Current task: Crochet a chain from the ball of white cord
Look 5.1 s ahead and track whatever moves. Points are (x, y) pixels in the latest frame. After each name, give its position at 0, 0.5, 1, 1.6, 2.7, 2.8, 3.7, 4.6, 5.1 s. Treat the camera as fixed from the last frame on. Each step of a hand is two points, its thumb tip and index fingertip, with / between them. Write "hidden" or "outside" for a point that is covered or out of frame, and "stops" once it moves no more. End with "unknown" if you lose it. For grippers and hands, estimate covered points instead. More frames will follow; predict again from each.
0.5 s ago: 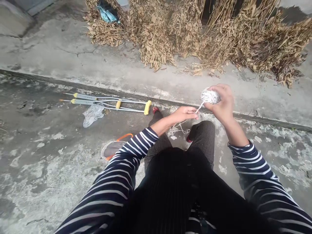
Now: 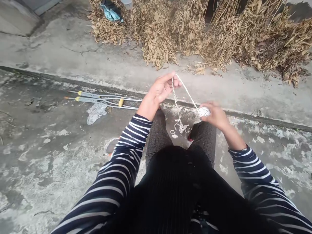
ball of white cord: (204, 112) (201, 127) (202, 128) (204, 112) (198, 122) (198, 122) (205, 114) (206, 114) (227, 79)
loose white cord chain: (179, 124) (178, 128) (178, 129) (188, 128) (177, 130) (177, 129) (178, 129) stops
left hand: (175, 71)/(178, 81) (191, 114)/(195, 110) (190, 117)/(187, 122) (193, 121)/(189, 129) (193, 117)/(196, 114) (194, 118)/(196, 117) (186, 111)/(188, 110) unknown
right hand: (201, 118)/(199, 108) (202, 128)/(198, 119) (201, 129)/(197, 121) (202, 119)/(201, 108) (198, 126)/(201, 112) (199, 126)/(201, 112) (206, 118)/(205, 104) (209, 120)/(208, 101) (229, 84)/(231, 64)

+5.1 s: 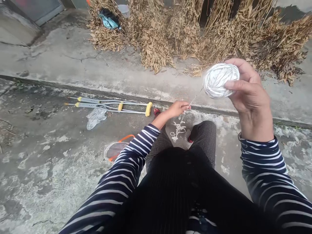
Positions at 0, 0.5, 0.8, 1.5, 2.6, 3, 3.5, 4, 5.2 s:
ball of white cord: (221, 81) (219, 74) (204, 88) (213, 78) (214, 105) (228, 83) (233, 77) (239, 69) outside
loose white cord chain: (179, 129) (179, 133) (177, 134) (178, 136) (177, 126) (188, 127) (176, 125) (179, 120) (182, 102)
left hand: (189, 107)/(190, 110) (188, 107)/(191, 105) (201, 97)/(201, 98) (192, 118)/(189, 123) (186, 106)/(186, 110) (188, 127)/(188, 121) (176, 119)/(174, 118) (183, 106)/(185, 102) (190, 91)/(190, 93)
right hand: (222, 85)/(224, 67) (220, 77)/(222, 58) (205, 89)/(208, 74) (203, 85)/(217, 71) (217, 108)/(213, 95) (235, 85)/(225, 71) unknown

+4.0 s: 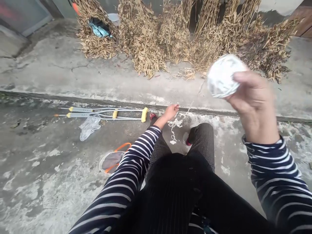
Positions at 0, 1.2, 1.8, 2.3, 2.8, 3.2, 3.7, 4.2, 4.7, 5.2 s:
ball of white cord: (226, 76) (300, 50) (265, 59) (203, 99) (210, 95) (208, 102) (199, 119) (196, 123) (200, 118) (200, 123)
loose white cord chain: (175, 125) (177, 107) (180, 114) (174, 134) (176, 140) (173, 134) stops
left hand: (178, 110)/(180, 106) (183, 96)/(184, 97) (181, 96)/(183, 97) (192, 110)/(193, 100) (194, 128)/(192, 129) (171, 112)/(173, 111) (186, 110)/(187, 111) (178, 109)/(178, 111) (183, 116)/(187, 109) (189, 113)/(191, 114)
right hand: (229, 76)/(225, 59) outside (271, 61)/(289, 7) (206, 99)/(205, 87) (213, 96)/(212, 79) (210, 102)/(209, 92) (200, 119)/(197, 110) (198, 126)/(195, 113) (203, 120)/(199, 107) (200, 125)/(197, 113)

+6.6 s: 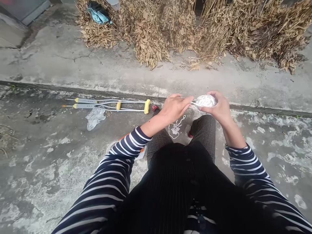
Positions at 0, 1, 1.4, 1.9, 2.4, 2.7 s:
ball of white cord: (205, 102) (214, 86) (253, 18) (222, 46) (204, 92) (194, 111)
left hand: (189, 104)/(192, 103) (187, 105)/(187, 111) (187, 66)/(188, 73) (189, 93)/(189, 99) (177, 81)/(174, 88) (181, 91)/(178, 95)
right hand: (198, 109)/(206, 96) (208, 92)/(215, 77) (231, 42)/outside (211, 61)/(217, 32) (203, 101)/(201, 86) (195, 118)/(190, 101)

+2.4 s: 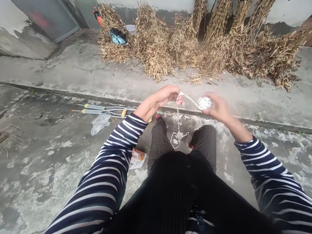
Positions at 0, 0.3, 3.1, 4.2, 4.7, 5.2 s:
ball of white cord: (205, 103) (196, 120) hidden (221, 95) (214, 96) (205, 108)
loose white cord chain: (178, 135) (176, 135) (181, 113) (178, 127) (180, 128) (179, 130)
left hand: (181, 93)/(178, 99) (184, 102)/(181, 105) (201, 86)/(201, 90) (195, 101)/(194, 107) (182, 109)/(185, 105) (193, 101)/(194, 102)
right hand: (203, 111)/(202, 98) (196, 126)/(192, 111) unknown

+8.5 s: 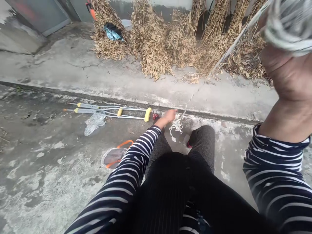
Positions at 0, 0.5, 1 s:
ball of white cord: (290, 23) (206, 90) (210, 94)
left hand: (177, 114)/(179, 113) (193, 98)/(194, 99) (184, 113)/(185, 117)
right hand: outside/(294, 12) (211, 89)/(206, 80) (211, 94)/(212, 86)

